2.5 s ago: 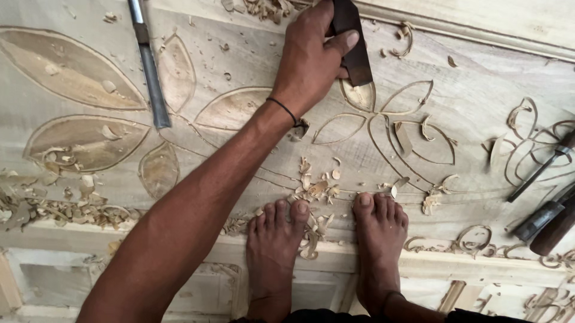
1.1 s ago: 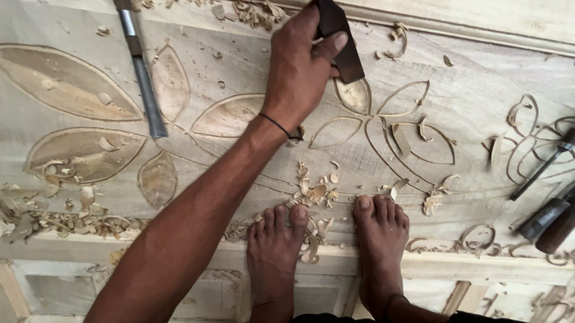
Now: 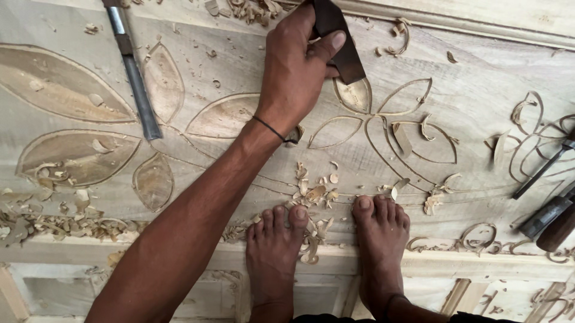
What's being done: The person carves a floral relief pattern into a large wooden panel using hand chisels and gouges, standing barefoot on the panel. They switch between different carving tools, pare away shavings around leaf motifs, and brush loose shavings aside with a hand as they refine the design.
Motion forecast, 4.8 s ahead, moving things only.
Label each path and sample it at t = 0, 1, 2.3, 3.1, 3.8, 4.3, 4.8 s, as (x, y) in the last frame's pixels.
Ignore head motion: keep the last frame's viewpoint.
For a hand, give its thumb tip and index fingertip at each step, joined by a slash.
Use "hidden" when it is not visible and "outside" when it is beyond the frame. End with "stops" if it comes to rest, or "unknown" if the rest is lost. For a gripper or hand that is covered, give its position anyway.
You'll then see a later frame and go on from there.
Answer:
wide dark chisel with wooden handle: (335, 29) (339, 28) (351, 29) (340, 33) (352, 31) (361, 29) (320, 11)
left hand: (342, 33)/(336, 22) (345, 33)/(340, 21) (355, 32)/(347, 27) (348, 36)/(343, 28) (355, 35)/(349, 25) (366, 32)/(359, 21) outside

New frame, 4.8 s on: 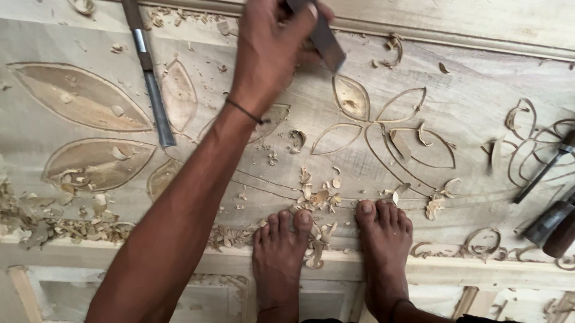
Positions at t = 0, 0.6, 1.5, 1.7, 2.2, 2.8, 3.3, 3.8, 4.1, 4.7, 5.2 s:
wide dark chisel with wooden handle: (320, 30) (334, 34) (333, 39) (331, 43) (335, 39) (331, 41) (326, 49) (327, 45) (326, 46) (321, 50) (320, 48)
left hand: (317, 6)/outside (340, 38)/(339, 34) (340, 48)/(340, 46) (336, 47)/(338, 42) (342, 45)/(340, 43) (336, 48)/(336, 44) (333, 58)/(334, 51) (334, 52)/(335, 46) (332, 53)/(333, 49) (331, 60)/(331, 50) (329, 59)/(329, 52)
right hand: (365, 226)/(360, 206) (363, 229)/(360, 212) (363, 225)/(360, 213) (364, 227)/(360, 211) (363, 226)/(360, 212) (363, 224)/(361, 213) (364, 227)/(360, 211) (364, 225)/(361, 213) (363, 225)/(361, 214) (363, 219)/(362, 218) (364, 227)/(360, 210)

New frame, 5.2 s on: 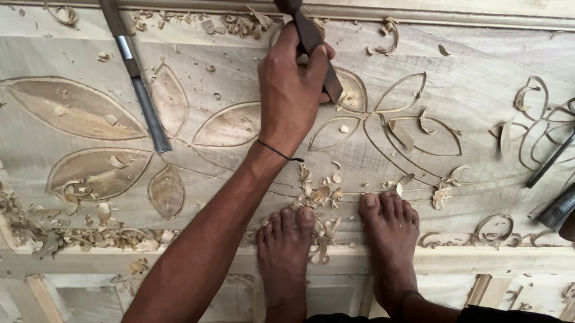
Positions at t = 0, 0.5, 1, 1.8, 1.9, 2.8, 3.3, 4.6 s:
wide dark chisel with wooden handle: (311, 38) (317, 39) (308, 45) (300, 43) (304, 43) (300, 34) (315, 39) (311, 45)
left hand: (321, 48)/(321, 41) (326, 46)/(325, 39) (323, 57)/(323, 46) (314, 59)/(316, 46) (316, 55)/(318, 44) (317, 42)/(319, 29) (325, 51)/(324, 40) (325, 57)/(325, 45)

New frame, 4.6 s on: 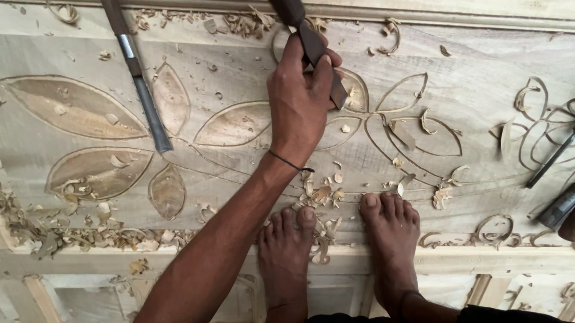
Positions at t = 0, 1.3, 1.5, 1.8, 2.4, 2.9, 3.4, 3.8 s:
wide dark chisel with wooden handle: (312, 45) (305, 51) (302, 54) (297, 57) (279, 63) (306, 47) (304, 51) (313, 47)
left hand: (326, 57)/(326, 45) (325, 64)/(325, 55) (324, 68)/(323, 59) (324, 72)/(321, 58) (321, 83)/(315, 67) (323, 60)/(323, 48) (323, 61)/(321, 49) (328, 59)/(327, 48)

